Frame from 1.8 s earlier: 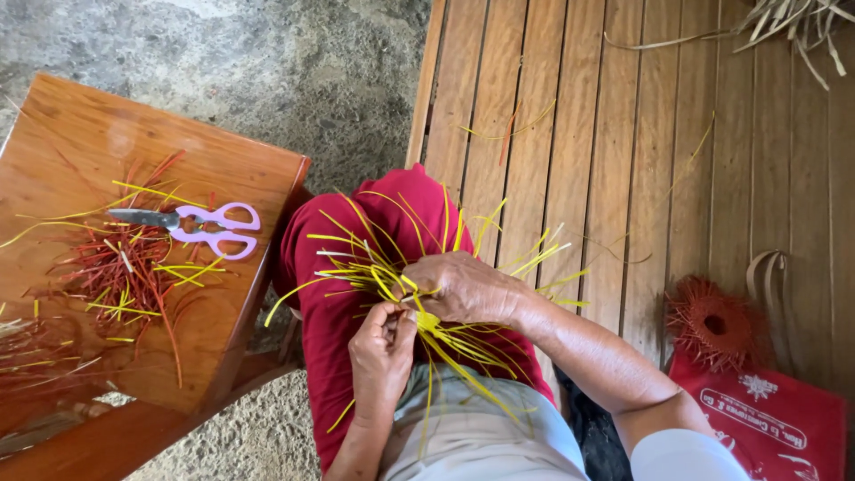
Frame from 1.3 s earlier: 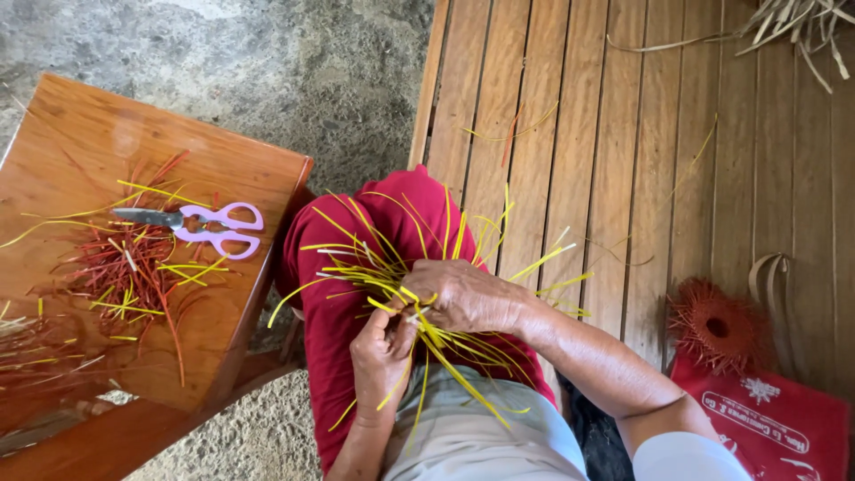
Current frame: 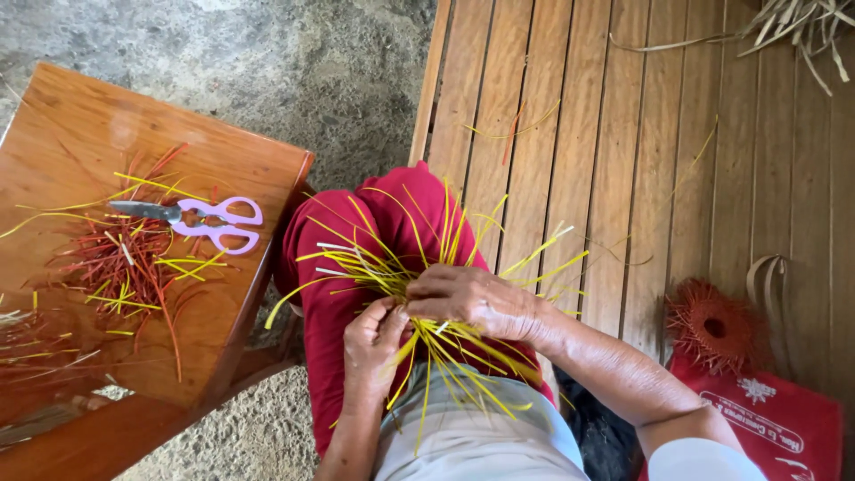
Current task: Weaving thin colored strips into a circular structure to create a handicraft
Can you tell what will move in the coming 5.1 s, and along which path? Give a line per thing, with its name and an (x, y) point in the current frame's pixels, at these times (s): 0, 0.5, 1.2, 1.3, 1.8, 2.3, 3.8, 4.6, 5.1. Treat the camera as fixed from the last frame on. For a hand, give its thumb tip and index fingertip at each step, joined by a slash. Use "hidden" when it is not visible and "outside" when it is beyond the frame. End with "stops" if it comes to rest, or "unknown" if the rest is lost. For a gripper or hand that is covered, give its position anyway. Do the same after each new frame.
right hand: (442, 328)/(407, 310) (418, 301)/(404, 297) (435, 326)/(417, 309) (438, 324)/(419, 309) (424, 316)/(407, 306) (436, 318)/(418, 305) (428, 310)/(412, 306) (412, 293)/(400, 284) (415, 305)/(407, 293)

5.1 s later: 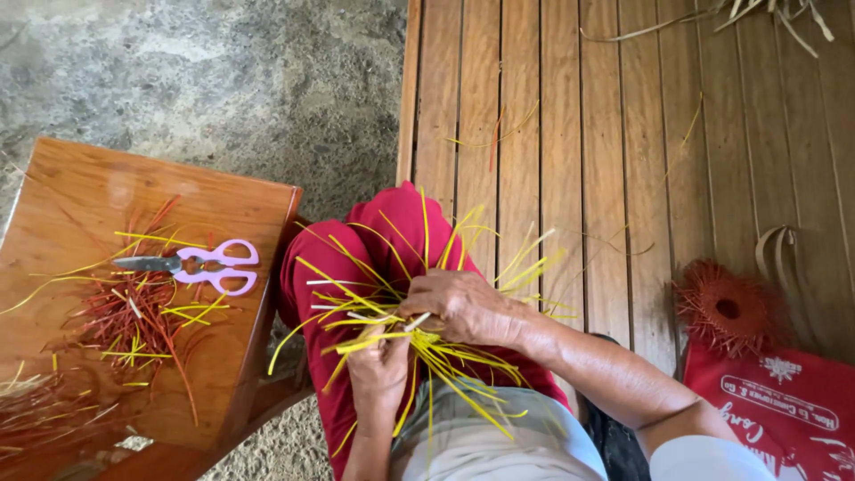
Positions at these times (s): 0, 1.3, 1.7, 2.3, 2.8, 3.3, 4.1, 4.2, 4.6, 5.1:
yellow woven strip piece: (419, 329) (422, 328) (422, 331) (426, 326) (424, 328) (425, 326) (422, 318) (422, 318) (423, 312) (428, 315)
left hand: (408, 328)/(399, 312) (406, 321)/(402, 332) (408, 318)/(404, 329) (404, 313)/(403, 313) (412, 320)/(409, 305) (411, 315)/(407, 305) (409, 309)/(403, 301) (410, 313)/(405, 310) (398, 303)/(406, 314) (404, 321)/(412, 305)
right hand: (408, 326)/(400, 316) (403, 313)/(402, 305) (409, 314)/(403, 307) (435, 309)/(419, 306) (413, 311)/(418, 309) (425, 308)/(404, 295) (431, 356)/(439, 352) (423, 347)/(424, 330) (429, 410)/(411, 383) (444, 402)/(435, 391)

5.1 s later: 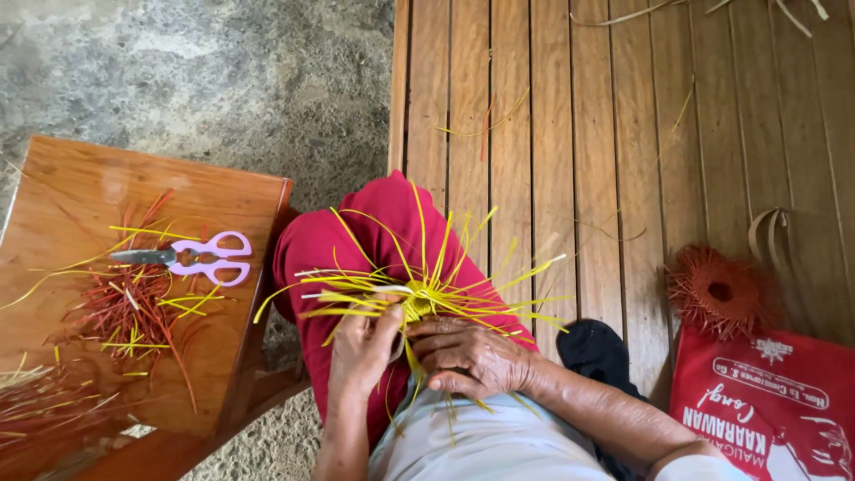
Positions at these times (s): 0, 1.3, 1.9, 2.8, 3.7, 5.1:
yellow woven strip piece: (417, 302) (386, 282) (388, 284) (391, 290) (388, 282) (377, 268)
long yellow strip: (660, 155) (660, 155) (660, 155) (657, 161) (614, 112) (485, 159)
left hand: (394, 308)/(402, 294) (360, 259)/(367, 292) (367, 273)/(374, 278) (371, 269)/(366, 272) (392, 294)/(372, 282) (350, 291)/(349, 286)
right hand: (431, 385)/(424, 376) (405, 321)/(397, 286) (397, 310)/(378, 282) (591, 298)/(582, 288) (706, 127)/(657, 135) (373, 260)/(377, 261)

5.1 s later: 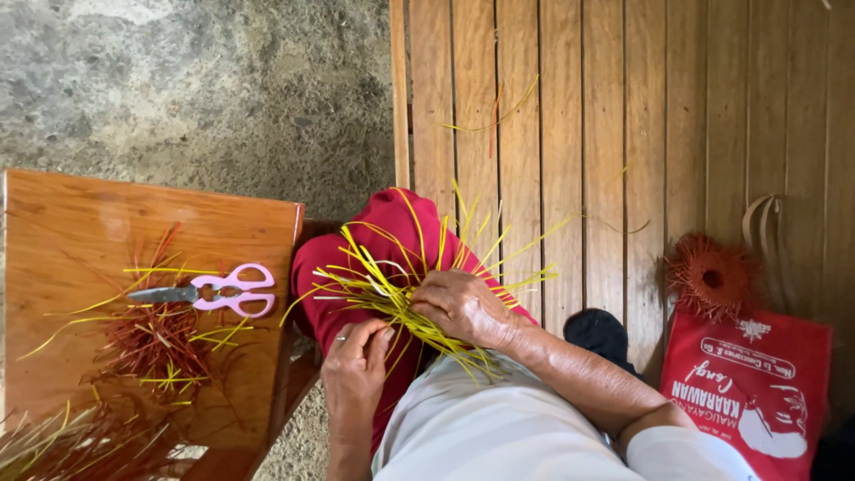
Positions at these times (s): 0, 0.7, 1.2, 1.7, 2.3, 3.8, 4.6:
long yellow strip: (537, 240) (525, 233) (513, 191) (467, 179) (449, 195) (429, 209) (415, 203)
left hand: (387, 331)/(385, 324) (396, 323)/(392, 316) (393, 323)/(392, 318) (395, 318)/(396, 318) stops
right hand: (410, 304)/(412, 301) (408, 308)/(408, 305) (465, 207)/(474, 211) (407, 302)/(412, 302) (404, 323)/(389, 314) (398, 333)/(365, 327) (396, 328)/(387, 315)

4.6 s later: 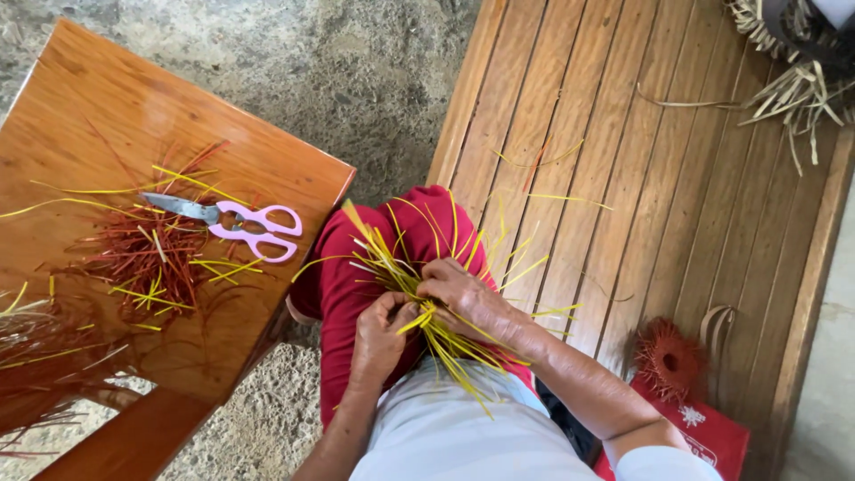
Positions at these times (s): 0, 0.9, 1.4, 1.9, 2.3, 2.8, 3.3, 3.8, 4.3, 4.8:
right hand: (420, 311)/(416, 296) (414, 302)/(414, 288) (411, 307)/(415, 301) (412, 300)/(414, 297) (411, 310)/(411, 302) (429, 326)/(419, 316) (432, 320)/(418, 310) (413, 304)/(419, 305) (418, 306)/(414, 299) (431, 320)/(423, 315)

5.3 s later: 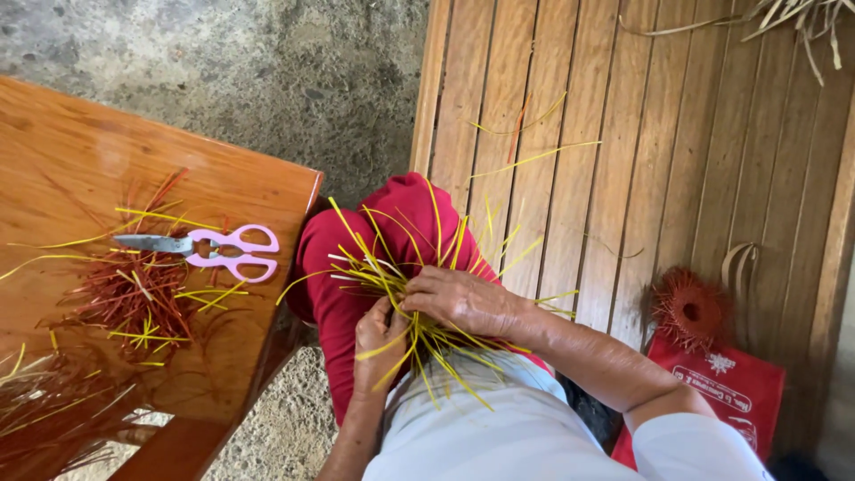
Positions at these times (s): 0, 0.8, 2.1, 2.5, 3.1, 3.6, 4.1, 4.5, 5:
yellow woven strip piece: (412, 302) (414, 303) (417, 306) (424, 309) stops
long yellow strip: (497, 171) (502, 177) (507, 186) (514, 179) (518, 182) (519, 180) (522, 168) (525, 172) (524, 191)
right hand: (413, 310)/(399, 308) (405, 303)/(408, 297) (411, 299)/(403, 295) (435, 306)/(417, 305) (409, 291)/(414, 287) (413, 298)/(415, 293) (434, 309)/(422, 306) (439, 304)/(421, 302) (414, 286)/(423, 287)

